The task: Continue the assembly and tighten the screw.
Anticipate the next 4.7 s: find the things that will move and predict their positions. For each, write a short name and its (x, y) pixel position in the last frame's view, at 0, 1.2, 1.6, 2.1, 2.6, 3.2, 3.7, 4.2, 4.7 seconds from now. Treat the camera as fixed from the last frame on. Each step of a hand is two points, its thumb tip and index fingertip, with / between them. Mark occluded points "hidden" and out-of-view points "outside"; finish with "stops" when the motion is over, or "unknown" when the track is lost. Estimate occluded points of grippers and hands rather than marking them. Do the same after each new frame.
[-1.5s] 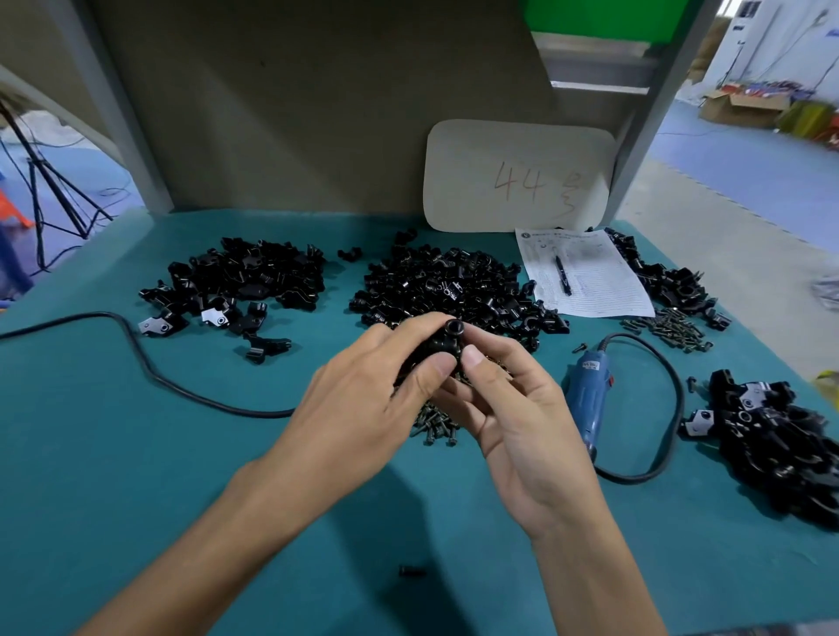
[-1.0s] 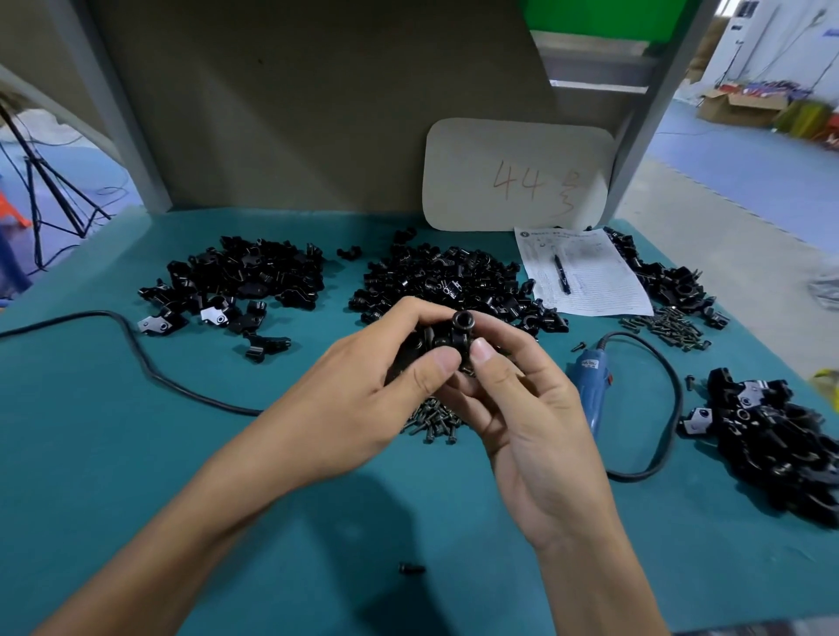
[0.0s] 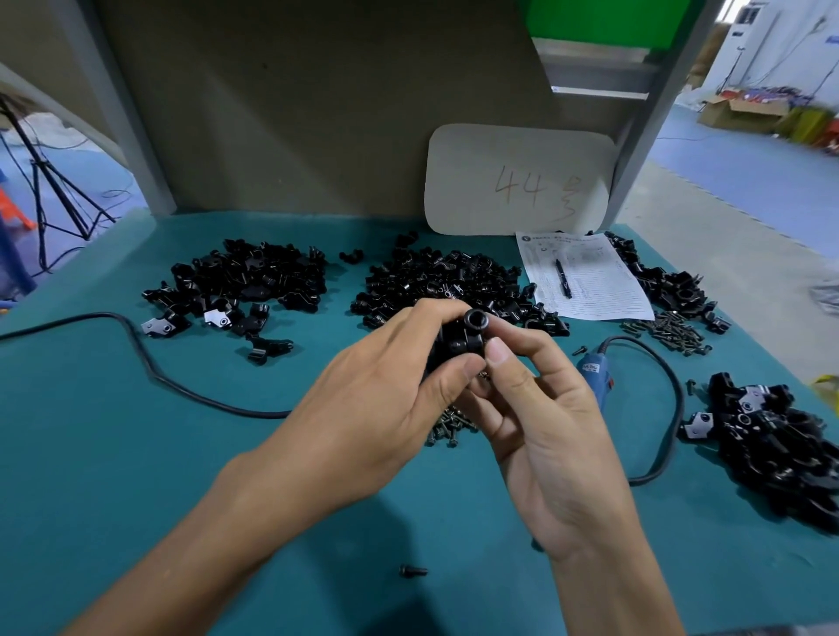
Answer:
black plastic clamp assembly: (459, 337) (463, 343) (455, 346) (415, 327) (407, 321) (424, 332) (434, 344) stops
short dark screw: (413, 572) (413, 572) (413, 572) (430, 498) hidden hidden hidden hidden hidden
metal screw: hidden hidden hidden hidden hidden (451, 336) (453, 348) stops
left hand: (486, 355)/(494, 315) (491, 361)/(487, 334) (475, 361)/(465, 335) (430, 338)/(418, 311) (420, 335)/(410, 308) (436, 346)/(431, 327) (446, 358)/(442, 329) (444, 362)/(441, 342) (445, 361)/(441, 335)
right hand: (491, 350)/(475, 326) (496, 360)/(481, 334) (503, 366)/(483, 336) (430, 493)/(428, 492) (436, 388)/(437, 391) (473, 345)/(457, 329) (459, 344)/(457, 343) (460, 365)/(454, 345) (458, 349)/(457, 363)

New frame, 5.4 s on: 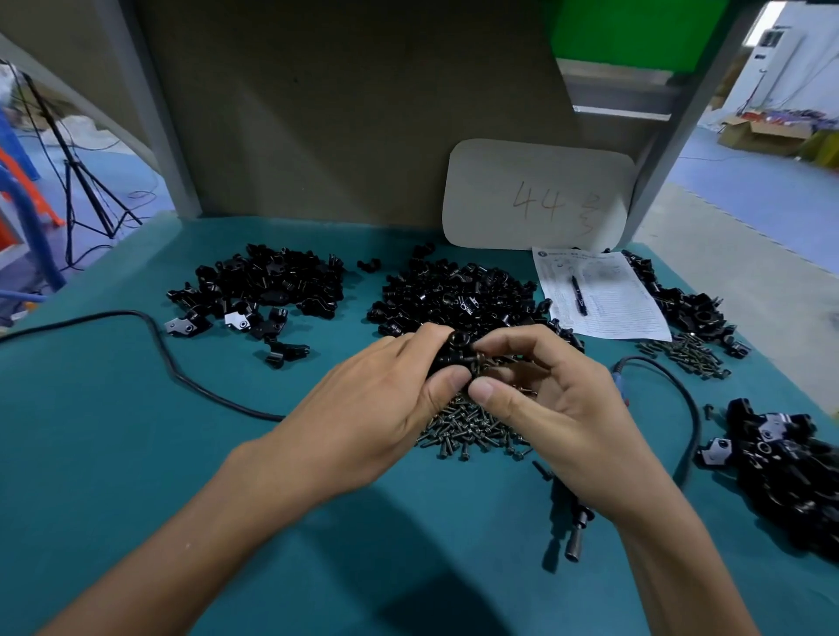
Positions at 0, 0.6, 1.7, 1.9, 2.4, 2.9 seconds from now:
metal screw: (482, 366) (484, 364) hidden hidden (494, 376) (497, 378)
left hand: (468, 369)/(458, 367) (475, 372)/(472, 353) (479, 377)/(465, 351) (480, 376)/(462, 351) (484, 387)/(473, 363) (489, 389)/(486, 365)
right hand: (474, 387)/(474, 355) (494, 371)/(483, 356) (492, 361)/(481, 365) (492, 358)/(482, 373) (492, 398)/(478, 353) (492, 397)/(481, 354)

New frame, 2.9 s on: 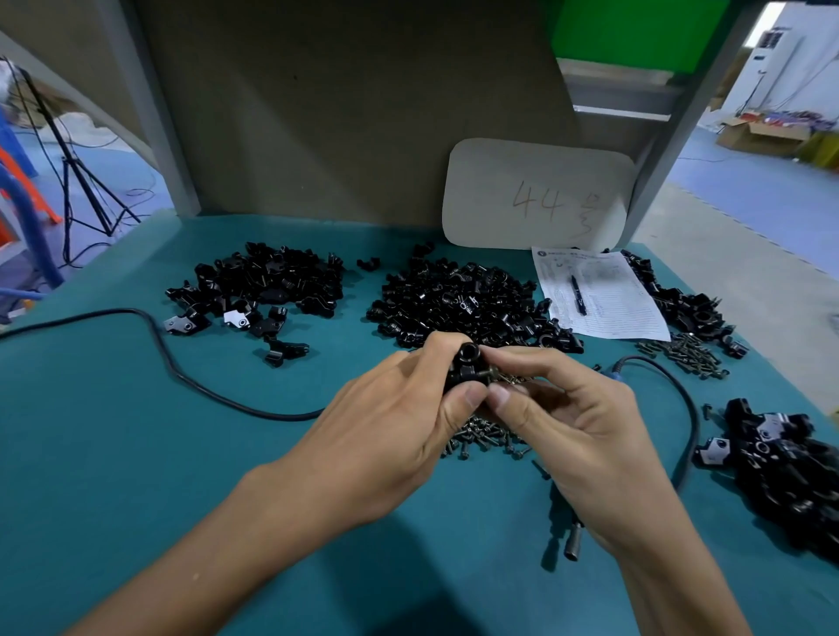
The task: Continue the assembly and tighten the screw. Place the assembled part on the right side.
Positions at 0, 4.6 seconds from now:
black plastic clamp assembly: (467, 365) (415, 439)
blue electric screwdriver: (574, 538) (679, 351)
left hand: (490, 388)/(487, 364) (418, 410)/(414, 439)
right hand: (493, 396)/(482, 352) (650, 313)/(660, 323)

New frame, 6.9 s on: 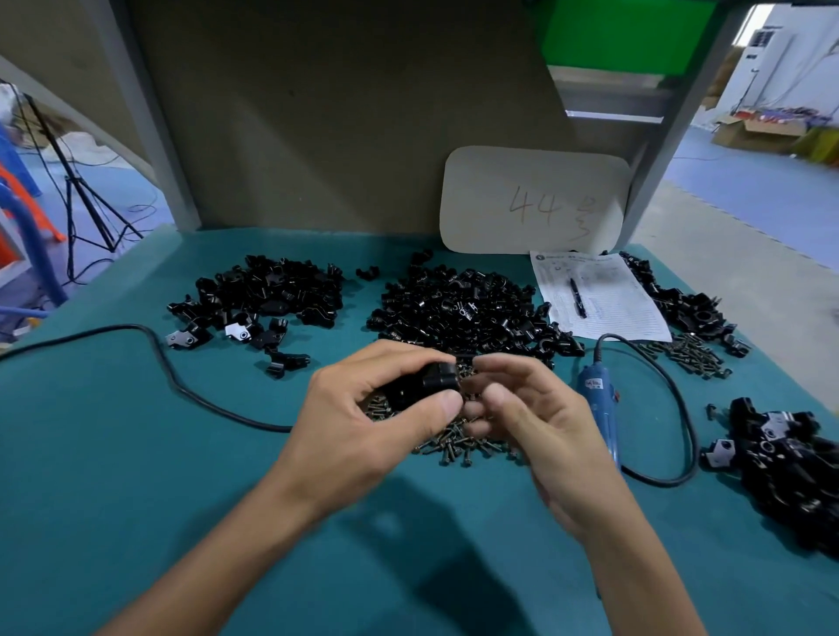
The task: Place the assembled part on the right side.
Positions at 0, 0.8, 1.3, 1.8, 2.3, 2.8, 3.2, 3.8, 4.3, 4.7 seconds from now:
black plastic clamp assembly: (422, 386) (401, 368) (416, 375) (431, 381) (468, 409) (456, 386) (453, 412) (449, 428) (428, 408) (427, 415)
blue electric screwdriver: (599, 413) (599, 413) (599, 413) (599, 413) (604, 441) (640, 398) (662, 343) (672, 345) (610, 350) (611, 354)
metal screw: (469, 382) (458, 354) (451, 370) (461, 371) (499, 402) (482, 381) (490, 404) (483, 420) hidden hidden
left hand: (452, 397)/(458, 372) (433, 370)/(432, 351) (443, 382)/(444, 353) (455, 389)/(443, 361) (500, 424)/(470, 402) (481, 398)/(449, 385) (487, 434)/(466, 409) (482, 446)/(445, 431) (455, 426)/(418, 404) (459, 435)/(419, 402)
right hand: (482, 390)/(474, 365) (475, 355)/(467, 355) (464, 364)/(442, 353) (469, 358)/(481, 400) (575, 416)/(605, 396) (605, 373)/(613, 376) (680, 277)/(661, 307) (682, 277)/(661, 304) (598, 303)/(595, 322) (589, 316)/(595, 328)

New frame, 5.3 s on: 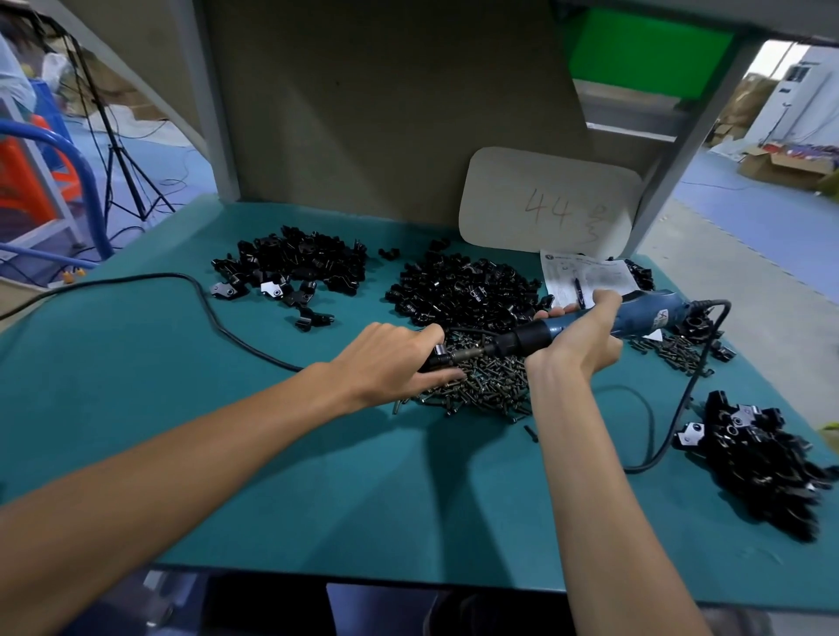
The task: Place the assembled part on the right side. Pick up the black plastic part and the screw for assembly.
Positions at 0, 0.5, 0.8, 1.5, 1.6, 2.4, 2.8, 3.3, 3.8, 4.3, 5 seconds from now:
black plastic clamp assembly: (437, 358) (433, 360) (436, 358) (433, 400) (417, 400) (523, 387) (762, 452) (747, 417) (731, 399) stops
blue electric screwdriver: (594, 324) (589, 328) (586, 328) (612, 346) (612, 358) (579, 377) stops
black plastic bracket: (315, 319) (315, 319) (315, 319) (315, 319) (315, 319) (315, 319) (315, 319) (320, 318) (325, 318) (310, 321) (338, 297)
left hand: (461, 372)/(427, 350) (458, 374)/(425, 350) (460, 372)/(424, 353) (466, 393)/(430, 415) (449, 406)/(416, 415) (527, 411)/(527, 359) (379, 351)/(375, 335) (330, 336)/(317, 331) (333, 322)/(322, 301) (332, 328)/(305, 319) (346, 294)/(354, 293)
right hand: (578, 291)/(583, 306) (573, 295)/(578, 310) (573, 295)/(577, 309) (614, 299)/(613, 322) (597, 320)/(607, 336) (540, 391)/(540, 369) (730, 453)/(773, 457) (741, 416)/(762, 417) (574, 334)/(584, 313) (504, 319)/(507, 316) (529, 294)/(532, 294)

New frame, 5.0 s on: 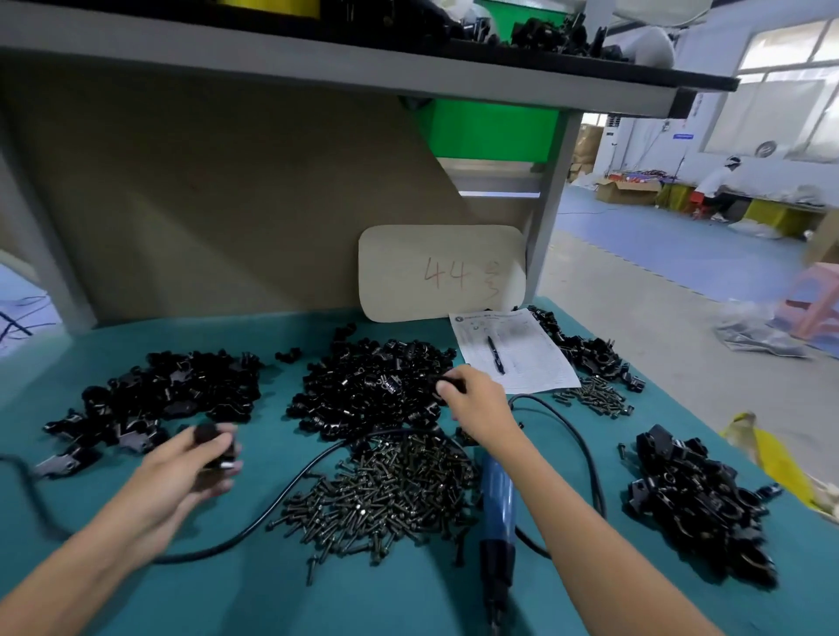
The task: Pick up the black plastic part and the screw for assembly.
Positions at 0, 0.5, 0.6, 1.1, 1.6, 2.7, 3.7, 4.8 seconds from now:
black plastic bracket: (215, 446) (285, 518) (306, 533) (299, 559) (324, 594) (338, 582) (330, 573) (269, 535)
small black plastic clamp piece: (452, 386) (419, 540) (407, 556) (399, 559) (363, 568) (383, 533) (376, 529) (312, 506)
left hand: (225, 439)/(236, 434) (325, 534)/(306, 478) (339, 552)/(338, 493) (322, 551)/(326, 514) (336, 548)/(365, 534) (394, 573)/(388, 508) (390, 566)/(389, 502) (326, 534)/(325, 487)
right hand: (441, 382)/(445, 379) (430, 561)/(413, 527) (425, 564)/(405, 532) (409, 533)/(407, 497) (381, 561)/(383, 509) (403, 559)/(390, 525) (397, 556)/(387, 522) (368, 503)/(357, 492)

